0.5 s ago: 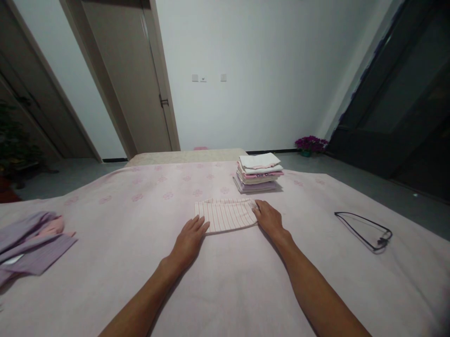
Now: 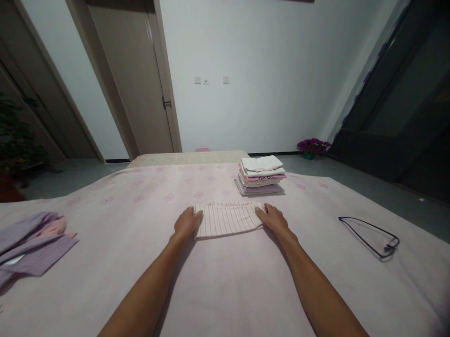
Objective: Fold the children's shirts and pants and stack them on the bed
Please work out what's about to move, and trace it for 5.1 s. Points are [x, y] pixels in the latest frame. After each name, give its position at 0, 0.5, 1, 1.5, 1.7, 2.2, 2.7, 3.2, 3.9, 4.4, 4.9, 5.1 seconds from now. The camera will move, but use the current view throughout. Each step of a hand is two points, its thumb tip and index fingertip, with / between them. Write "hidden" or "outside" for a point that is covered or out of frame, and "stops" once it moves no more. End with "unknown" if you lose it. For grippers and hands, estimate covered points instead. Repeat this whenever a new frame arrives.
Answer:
pink-striped white garment: [228, 220] [212, 219] [207, 224] [199, 224] [196, 226] [196, 226] [196, 226] [190, 227] [210, 226] [221, 219] [226, 219] [227, 219]
left hand: [200, 212]/[196, 213] [183, 206]/[181, 212] [187, 220]/[189, 214] [188, 226]/[189, 213] [185, 225]/[185, 211] [202, 219]/[204, 208] [169, 216]/[165, 208] [167, 228]/[162, 229] [210, 208]/[211, 208] [214, 216]/[215, 205] [222, 221]/[221, 208] [224, 222]/[222, 209]
right hand: [258, 210]/[263, 208] [243, 209]/[247, 205] [234, 211]/[233, 205] [216, 224]/[216, 209] [218, 224]/[218, 209] [205, 220]/[206, 208] [218, 216]/[217, 205] [197, 228]/[196, 215] [207, 200]/[203, 207] [226, 214]/[227, 202] [232, 215]/[234, 203] [236, 212]/[238, 204]

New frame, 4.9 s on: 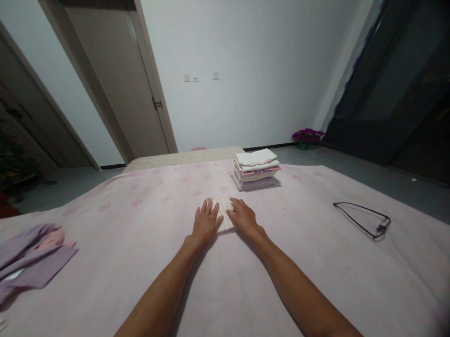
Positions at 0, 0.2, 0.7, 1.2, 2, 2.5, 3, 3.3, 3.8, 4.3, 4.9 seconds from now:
pink-striped white garment: [223, 214] [224, 214] [220, 211] [213, 215] [215, 182] [214, 182] [215, 182] [219, 182] stops
lavender ribbed pants: [28, 258] [28, 258] [28, 258] [28, 258] [28, 258] [28, 258] [28, 258] [28, 258] [28, 258] [28, 258] [19, 255]
left hand: [221, 217]/[219, 205] [222, 218]/[220, 205] [230, 225]/[228, 207] [177, 221]/[171, 209] [180, 221]/[178, 210] [181, 221]/[179, 211] [183, 222]/[184, 212] [183, 223]/[186, 214] [181, 224]/[185, 214] [56, 242]/[58, 235] outside
right hand: [230, 210]/[231, 199] [234, 207]/[236, 199] [231, 205]/[235, 212] [224, 207]/[228, 200] [223, 178]/[227, 175] [219, 180]/[219, 172] [217, 184]/[221, 177] [220, 186]/[223, 178] [221, 217]/[222, 207] stops

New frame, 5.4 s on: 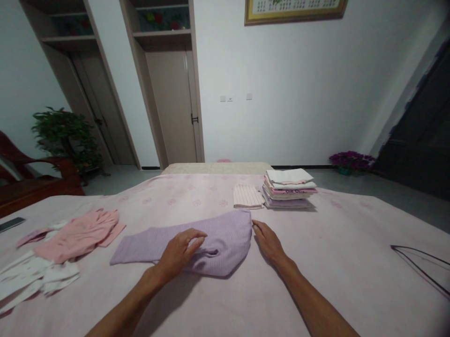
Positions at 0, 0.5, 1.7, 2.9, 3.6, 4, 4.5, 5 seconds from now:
lavender ribbed pants: [207, 242] [204, 243] [220, 269] [224, 247] [231, 244] [232, 246] [231, 245] [254, 262]
left hand: [200, 238]/[205, 238] [196, 254]/[198, 244] [176, 236]/[175, 231] [167, 229]/[169, 222] [174, 212]/[167, 204] [171, 221]/[162, 214] [154, 261]/[154, 258] [164, 231]/[159, 238]
right hand: [256, 227]/[251, 221] [250, 232]/[250, 217] [269, 253]/[263, 246] [299, 243]/[284, 226] [285, 218]/[285, 210] [288, 231]/[290, 217] [305, 268]/[286, 263] [297, 228]/[295, 229]

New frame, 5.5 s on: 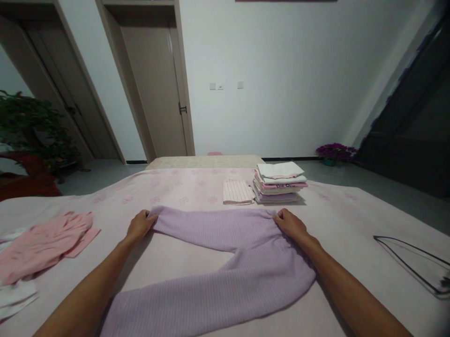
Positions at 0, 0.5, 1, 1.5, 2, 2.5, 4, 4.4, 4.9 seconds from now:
lavender ribbed pants: [245, 256] [244, 252] [245, 252] [246, 258] [243, 269] [244, 264] [240, 256] stops
left hand: [156, 214]/[152, 217] [161, 212]/[154, 209] [144, 276]/[133, 284] [160, 303]/[153, 307] [147, 333]/[134, 334] [121, 328]/[126, 318] [139, 279]/[148, 260] [222, 222]/[220, 211] [178, 211]/[175, 202]
right hand: [275, 216]/[278, 218] [276, 213]/[280, 212] [244, 328]/[244, 315] [252, 328]/[241, 334] [263, 250]/[257, 249] [272, 223]/[278, 220] [260, 230]/[257, 220] [231, 221]/[233, 211] [257, 217]/[260, 207]

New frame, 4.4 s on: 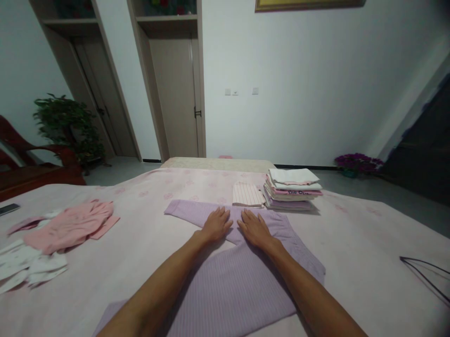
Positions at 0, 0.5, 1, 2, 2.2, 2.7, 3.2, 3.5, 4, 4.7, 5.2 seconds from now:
lavender ribbed pants: [243, 262] [243, 262] [243, 262] [243, 262] [243, 262] [248, 256] [247, 258] [247, 257] [246, 257] [244, 251] [244, 247]
left hand: [231, 223]/[229, 212] [188, 208]/[186, 200] [193, 222]/[191, 214] [133, 308]/[145, 276] [124, 268]/[131, 253] [171, 206]/[172, 203] [169, 211]/[170, 206] [145, 249]/[141, 253] [124, 279]/[121, 280] [177, 206]/[172, 209] [182, 198]/[179, 194]
right hand: [240, 223]/[242, 214] [266, 222]/[270, 213] [265, 222]/[267, 213] [286, 258]/[283, 240] [286, 246]/[283, 236] [281, 223]/[283, 215] [281, 221]/[282, 214] [280, 220]/[284, 217] [282, 224]/[290, 224] [281, 219]/[285, 220] [282, 216]/[285, 220]

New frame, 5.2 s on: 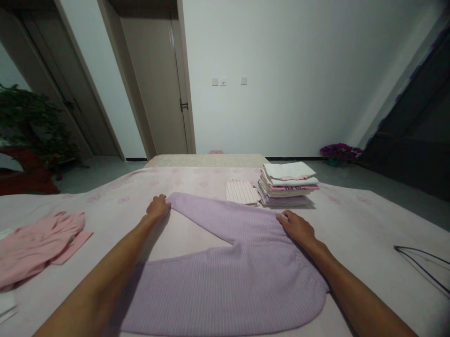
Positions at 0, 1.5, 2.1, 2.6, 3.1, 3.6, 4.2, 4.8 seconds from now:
lavender ribbed pants: [243, 256] [240, 305] [240, 305] [240, 305] [239, 279] [241, 263] [242, 254] [238, 254]
left hand: [169, 201]/[165, 197] [220, 309]/[222, 269] [147, 284]/[151, 256] [136, 274]/[139, 251] [132, 276]/[137, 253] [228, 320]/[238, 294] outside/[336, 305] outside/[329, 310]
right hand: [279, 214]/[282, 218] [226, 296]/[228, 261] [273, 266]/[275, 243] [277, 260]/[279, 240] [298, 260]/[288, 252] unknown

